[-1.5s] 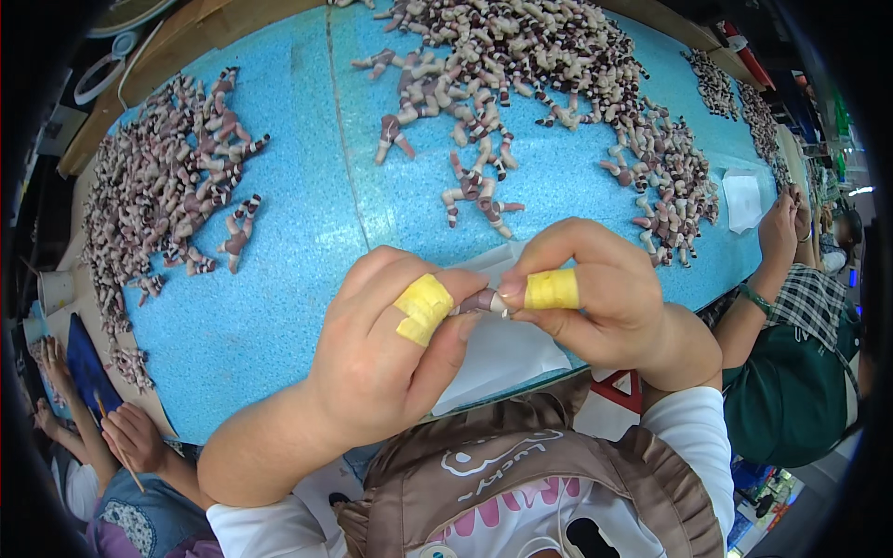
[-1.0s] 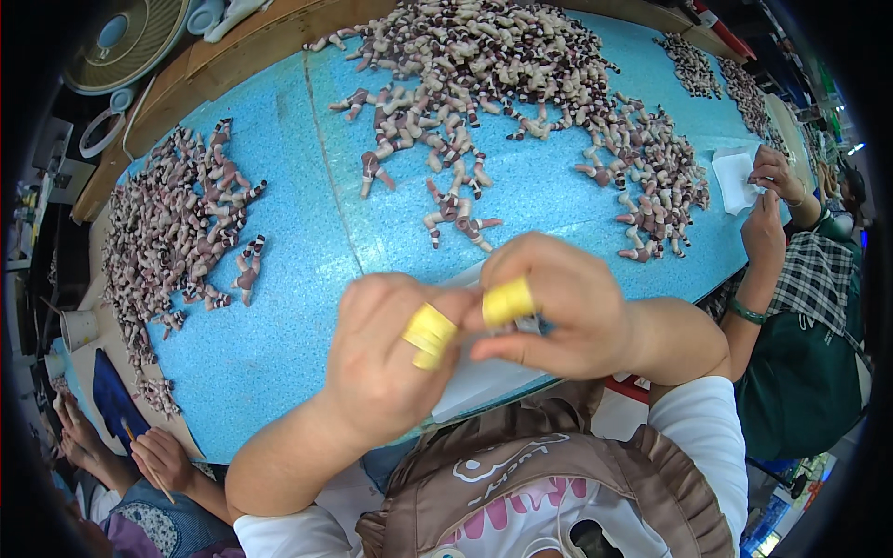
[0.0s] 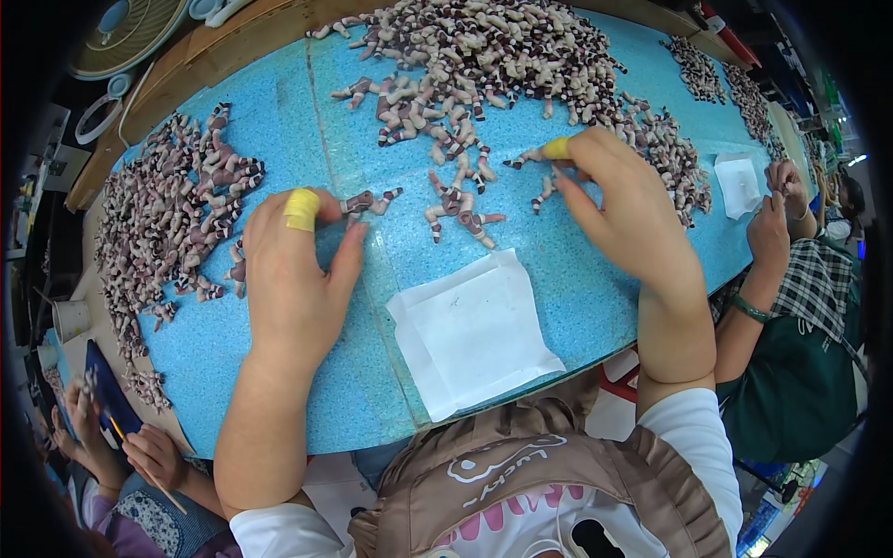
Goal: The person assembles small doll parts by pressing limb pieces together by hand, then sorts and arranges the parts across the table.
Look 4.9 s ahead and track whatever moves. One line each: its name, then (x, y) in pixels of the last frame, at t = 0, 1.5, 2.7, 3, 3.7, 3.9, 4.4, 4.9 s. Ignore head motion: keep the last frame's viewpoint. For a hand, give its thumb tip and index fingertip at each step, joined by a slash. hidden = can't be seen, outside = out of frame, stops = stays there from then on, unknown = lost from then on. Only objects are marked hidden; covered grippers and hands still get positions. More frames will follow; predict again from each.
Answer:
mauve doll body with striped legs: (363, 204) (441, 306) (444, 321) (459, 324) hidden hidden hidden hidden
small cream doll limb: (544, 193) (508, 322) (477, 321) (489, 328) hidden hidden hidden hidden
mauve doll body with striped legs: (448, 201) (448, 201) (448, 201) (448, 201) (448, 201) (448, 201) (371, 233) (357, 232)
small cream doll limb: hidden (542, 154) (542, 154) (542, 154) (553, 160) (543, 167) (471, 319) (476, 369)
left hand: (356, 233)/(337, 205) (444, 325)/(441, 299) (447, 336)/(453, 314) (437, 340)/(452, 302) (238, 216)/(202, 152) (411, 272)/(431, 210) (355, 253)/(363, 214) (338, 252)/(347, 211)
right hand: (562, 181)/(566, 171) (524, 333)/(516, 314) (494, 335)/(473, 323) (497, 341)/(491, 318) (575, 159)/(569, 139) (565, 167)/(561, 146) (504, 327)/(502, 315) (518, 371)/(503, 361)

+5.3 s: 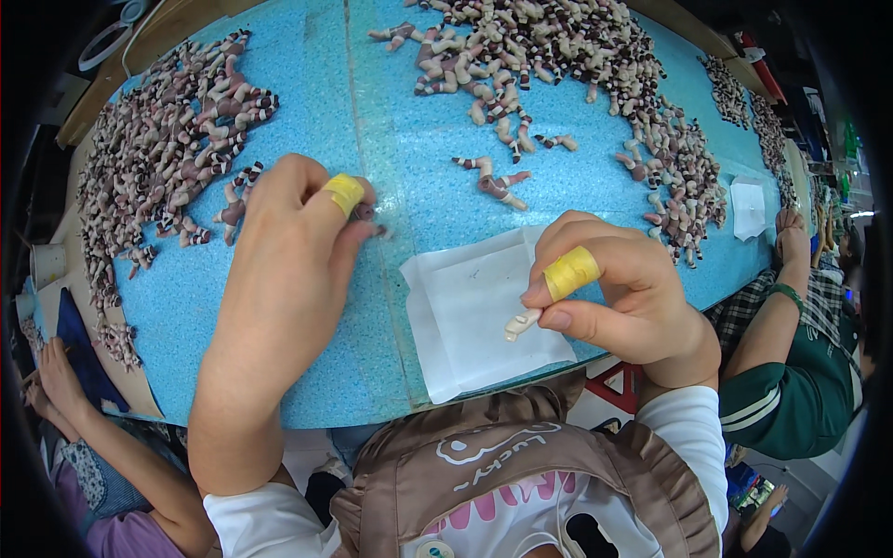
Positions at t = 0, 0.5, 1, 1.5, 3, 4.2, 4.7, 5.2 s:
mauve doll body with striped legs: (366, 213) (469, 293) (477, 308) (479, 289) hidden hidden hidden hidden
small cream doll limb: (522, 322) (529, 303) (507, 310) (513, 297) hidden hidden hidden hidden
mauve doll body with striped legs: (495, 186) (495, 186) (495, 186) (495, 186) hidden (380, 155) stops
small cream doll limb: (558, 141) (558, 141) (558, 141) (558, 141) (554, 170) (521, 301) (500, 314) (498, 321)
left hand: (345, 224)/(359, 182) (468, 322)/(472, 281) (470, 324)/(480, 293) (466, 313)/(477, 278) (424, 196)/(420, 159) (359, 171)/(377, 137) stops
right hand: (536, 325)/(531, 304) (543, 312)/(546, 294) (519, 321)/(516, 303) (517, 316)/(524, 299) (568, 165)/(571, 158) (528, 320)/(531, 292) (528, 331)/(526, 310) (533, 332)/(529, 321)

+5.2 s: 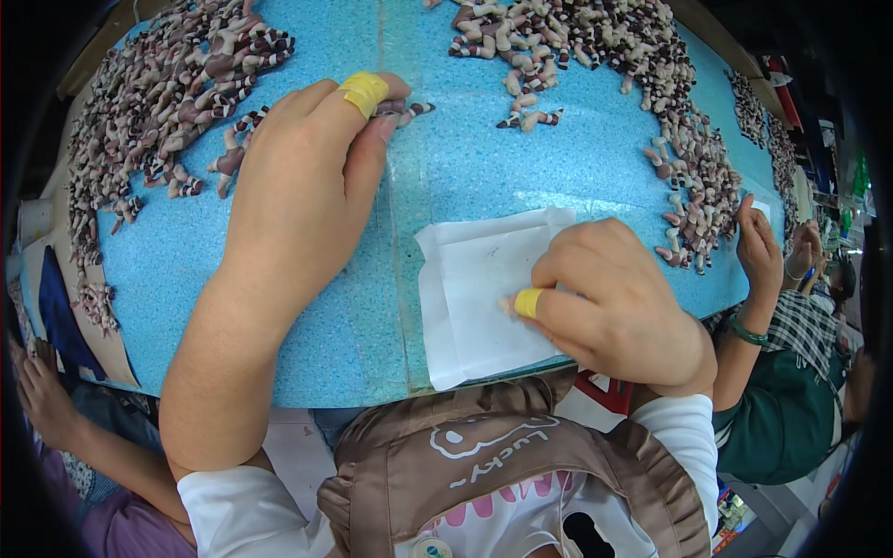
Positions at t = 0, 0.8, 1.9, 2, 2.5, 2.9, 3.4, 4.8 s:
mauve doll body with striped legs: (399, 110) (515, 261) (501, 210) (306, 77) hidden hidden hidden hidden
small cream doll limb: (508, 304) (559, 267) hidden hidden hidden hidden hidden hidden
mauve doll body with striped legs: hidden hidden hidden hidden (574, 142) (554, 159) (532, 190) (576, 197)
left hand: (379, 123)/(396, 96) (499, 293)/(500, 261) (435, 230)/(440, 195) (309, 129)/(302, 88) (491, 219)/(495, 160) (459, 188)/(490, 140) (505, 115)/outside (281, 39)/(271, 16)
right hand: (543, 319)/(541, 307) (564, 288)/(564, 257) (544, 238)/(548, 207) (640, 162)/(651, 131) (590, 160)/(596, 134) (560, 180)/(571, 147) (541, 217)/(548, 187) (639, 124)/(653, 112)

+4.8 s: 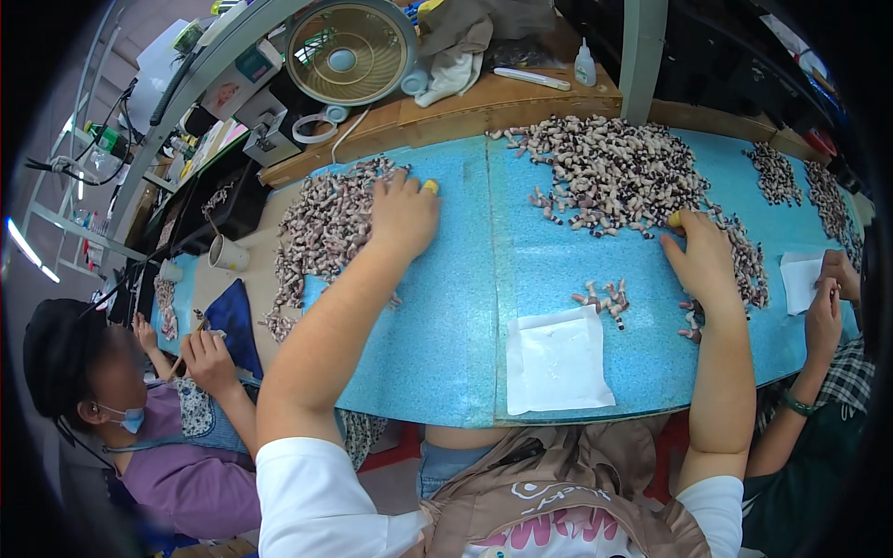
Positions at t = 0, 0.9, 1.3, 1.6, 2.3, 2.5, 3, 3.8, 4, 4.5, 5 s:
mauve doll body with striped legs: hidden (538, 203) (519, 241) (523, 249) (533, 267) (533, 267) hidden hidden hidden hidden hidden
mauve doll body with striped legs: hidden hidden hidden (575, 202) (512, 223) (504, 244) hidden hidden hidden hidden hidden
mauve doll body with striped legs: hidden hidden hidden (645, 252) (599, 283) (571, 278) (544, 271) (518, 255) (518, 250) (511, 246) (504, 242)
left hand: (436, 203)/(427, 186) (534, 212)/(535, 199) (507, 260)/(513, 239) (577, 231)/(578, 196) (515, 229)/(511, 210) (524, 248)/(516, 216) (553, 295)/(556, 255) (536, 254)/(520, 187) (529, 254)/(525, 219) unknown
right hand: (668, 237)/(677, 223) (664, 241)/(667, 230) (614, 309)/(614, 280) (641, 260)/(637, 243) (613, 285)/(622, 276) (586, 287)/(589, 266) (589, 244)/(586, 234) (548, 164)/(559, 143) (555, 220)/(561, 196) (633, 142)/(636, 127) (566, 232)/(561, 216)

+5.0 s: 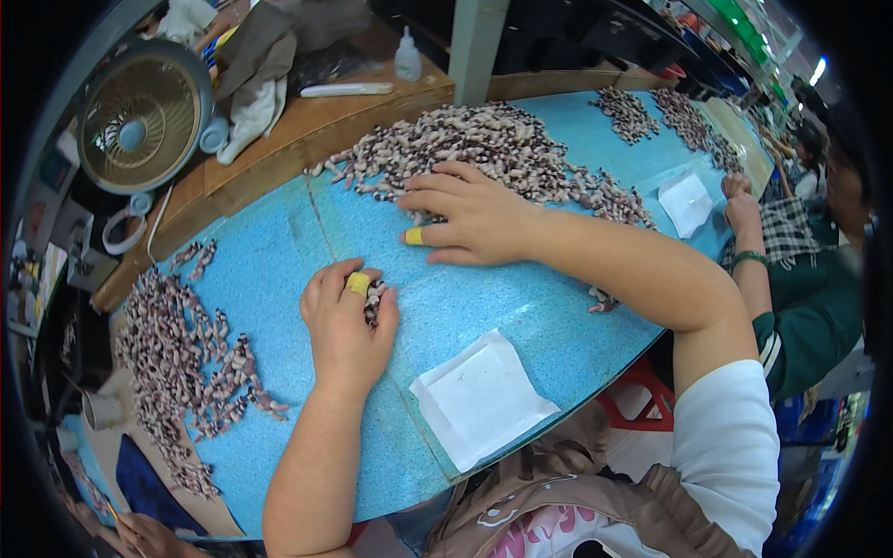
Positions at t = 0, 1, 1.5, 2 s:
mauve doll body with striped legs: (374, 300) (437, 302) (437, 302) hidden
left hand: (387, 296)/(377, 279) (411, 294)/(402, 254) (548, 203)/(563, 177) (550, 194)/(569, 177)
right hand: (434, 255)/(422, 240) (581, 208)/(591, 192) (579, 223)/(593, 210) (574, 233)/(586, 219)

